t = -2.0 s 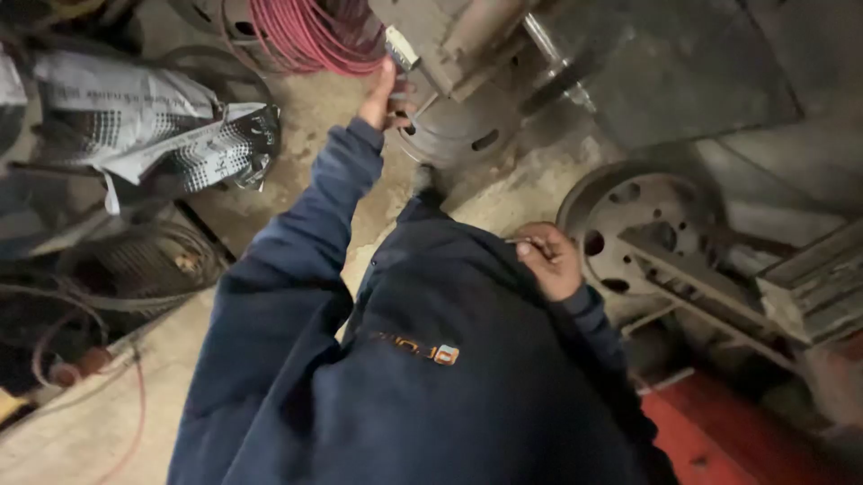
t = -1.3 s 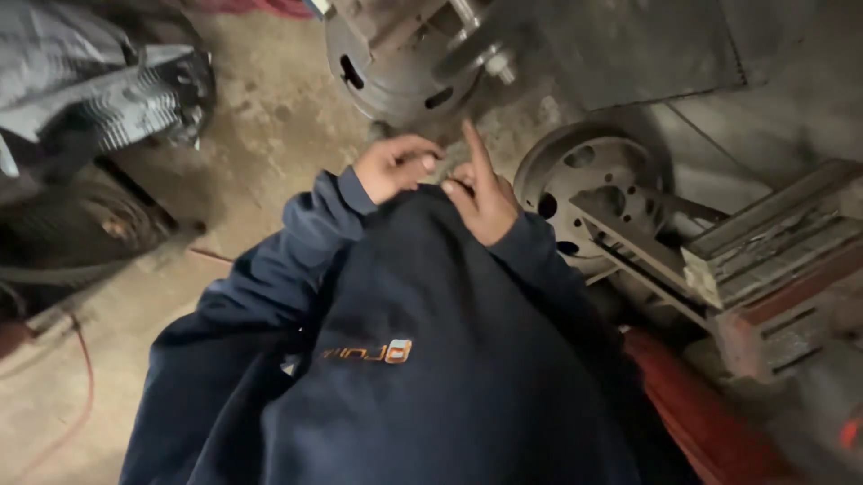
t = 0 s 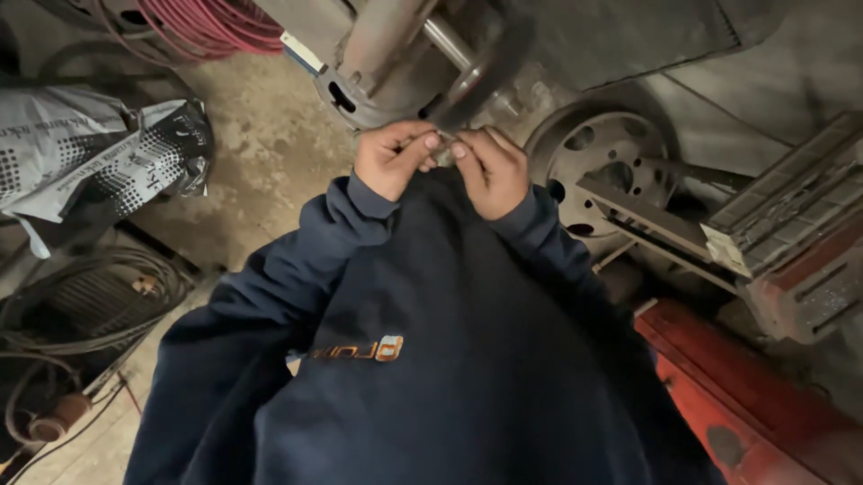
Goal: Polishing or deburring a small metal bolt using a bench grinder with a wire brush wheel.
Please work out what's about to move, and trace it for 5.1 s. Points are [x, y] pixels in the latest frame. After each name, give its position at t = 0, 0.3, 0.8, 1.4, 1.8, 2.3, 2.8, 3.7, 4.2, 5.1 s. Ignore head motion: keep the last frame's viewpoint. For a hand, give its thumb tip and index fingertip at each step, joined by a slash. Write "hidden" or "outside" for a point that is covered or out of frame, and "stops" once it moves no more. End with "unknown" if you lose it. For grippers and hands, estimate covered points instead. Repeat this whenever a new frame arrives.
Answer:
small metal bolt: [446, 144] [447, 145] [451, 143] [450, 148] [447, 146] [451, 147] [460, 147] [457, 137] [458, 135] [441, 174]
left hand: [433, 138]/[437, 127] [434, 133]/[436, 127] [438, 137]/[441, 133] [443, 138]/[445, 142] [442, 138]/[442, 145] [441, 141]/[443, 133] [449, 139]/[451, 144] [454, 142]/[454, 131] [449, 141]/[451, 129] [432, 178]/[434, 183]
right hand: [461, 146]/[450, 141] [462, 137]/[448, 144] [472, 132]/[463, 163] [463, 137]/[468, 163] [466, 138]/[473, 160] [466, 145]/[464, 159] [483, 138]/[472, 158] [463, 144]/[450, 160] [463, 143]/[449, 148] [436, 182]/[439, 163]

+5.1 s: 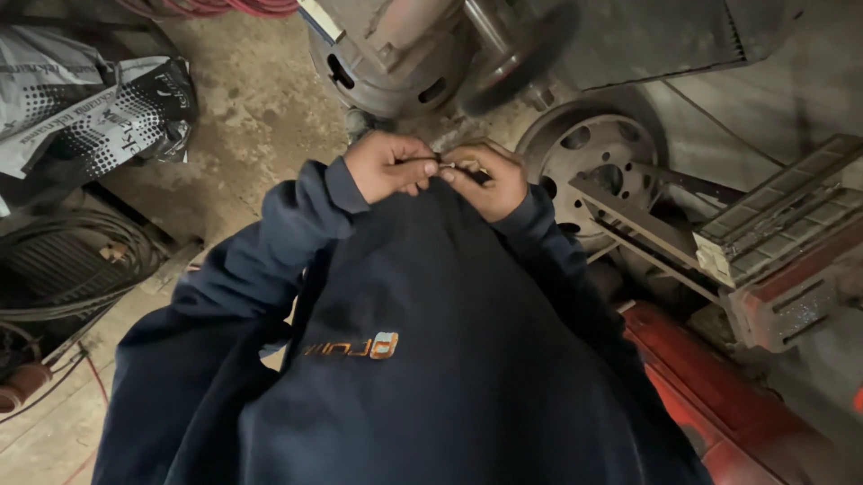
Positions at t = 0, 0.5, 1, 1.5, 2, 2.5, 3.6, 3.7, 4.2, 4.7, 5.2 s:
small metal bolt: [444, 163] [460, 170] [457, 155] [459, 148] [460, 141] [466, 140] stops
left hand: [434, 167]/[434, 172] [449, 164]/[446, 167] [449, 154]/[443, 157] [447, 157]/[451, 149] [449, 139]/[452, 137] [453, 137]/[453, 137] stops
right hand: [438, 171]/[443, 151] [454, 171]/[456, 160] [469, 159]/[468, 154] [476, 154]/[478, 148] [474, 147]/[475, 154] [480, 145]/[485, 145] [472, 148]/[478, 146] [472, 143]/[473, 147] [473, 145]/[480, 149] [477, 141]/[485, 142] [477, 144]/[485, 143]

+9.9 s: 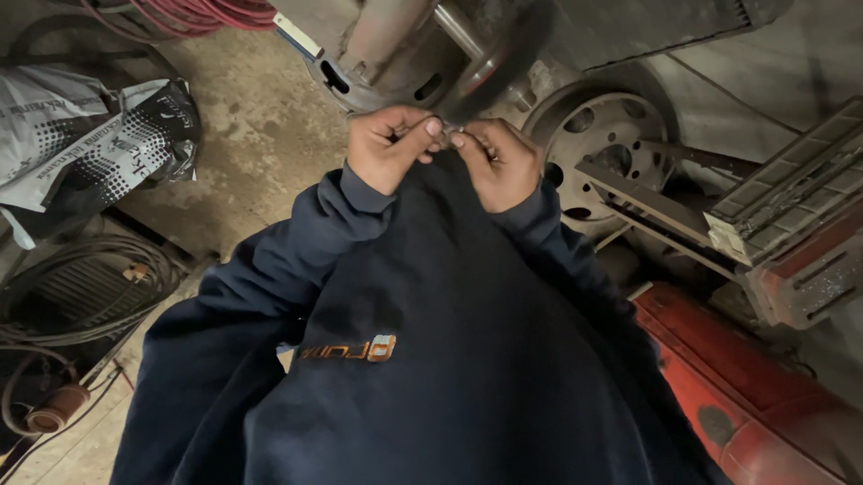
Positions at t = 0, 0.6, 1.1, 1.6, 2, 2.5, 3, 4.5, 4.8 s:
small metal bolt: [448, 129] [445, 126] [452, 127] [449, 123] [453, 126] [456, 126] [460, 129] outside outside
left hand: [433, 125]/[436, 118] [434, 124]/[439, 119] [445, 129]/[443, 122] [447, 117]/[444, 111] [456, 129]/[449, 115] [456, 133]/[455, 124] [459, 134]/[458, 124] [565, 268]/[567, 256] [567, 270]/[567, 257]
right hand: [459, 134]/[465, 135] [463, 129]/[460, 135] [465, 132]/[455, 135] [453, 130]/[443, 147] [459, 142]/[448, 148] [462, 137]/[470, 132] [464, 134]/[468, 132] outside outside

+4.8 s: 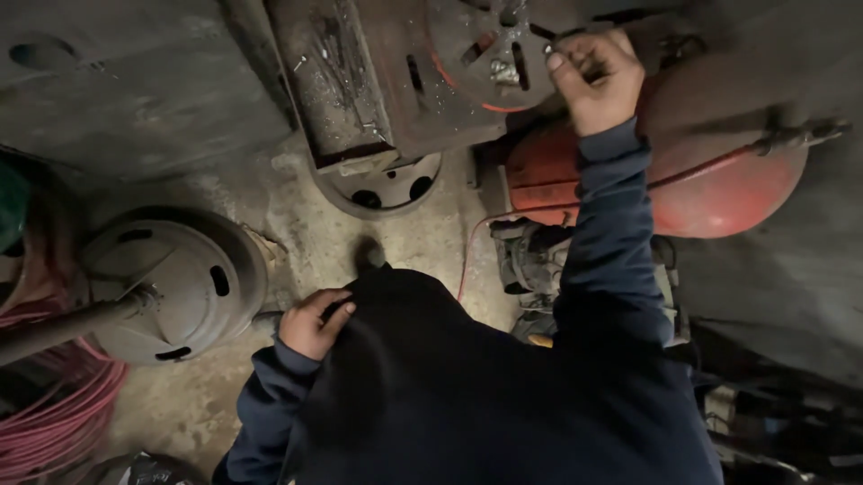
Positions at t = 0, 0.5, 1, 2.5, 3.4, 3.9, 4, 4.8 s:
small metal bolt: [503, 70] [503, 70] [516, 60] [73, 409] [74, 397] [82, 386] [84, 386] [89, 379]
left hand: [350, 307]/[349, 293] [345, 303]/[343, 291] [345, 304]/[344, 292] [155, 370]/[152, 351] [144, 362]/[140, 358] [130, 360]/[127, 361] stops
right hand: [557, 58]/[565, 56] [560, 75]/[564, 56] [534, 70]/[535, 46] [92, 402]/[93, 386] [106, 376]/[106, 371] [134, 351]/[141, 353] [139, 349]/[145, 352] [141, 337]/[154, 348]

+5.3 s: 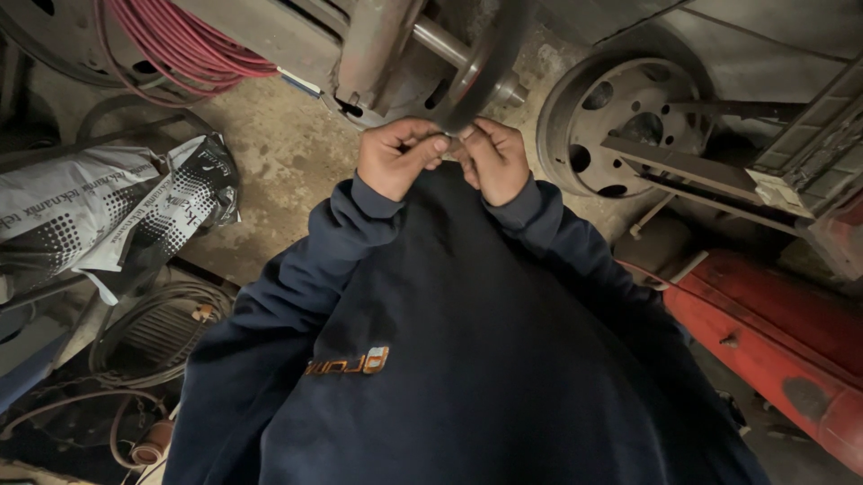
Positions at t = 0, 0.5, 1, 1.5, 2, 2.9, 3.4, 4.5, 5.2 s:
left hand: [446, 142]/[442, 133] [448, 141]/[444, 137] [450, 141]/[443, 139] [444, 144]/[436, 131] [445, 142]/[440, 131] [433, 136]/[431, 122] [436, 146]/[429, 129] [429, 155]/[429, 138] [440, 143]/[438, 132]
right hand: [468, 129]/[459, 147] [467, 126]/[458, 152] [462, 126]/[455, 145] [460, 143]/[453, 144] [447, 144]/[448, 135] [454, 139]/[449, 151] [449, 142]/[440, 154] [446, 154]/[451, 139] [460, 140]/[460, 147]

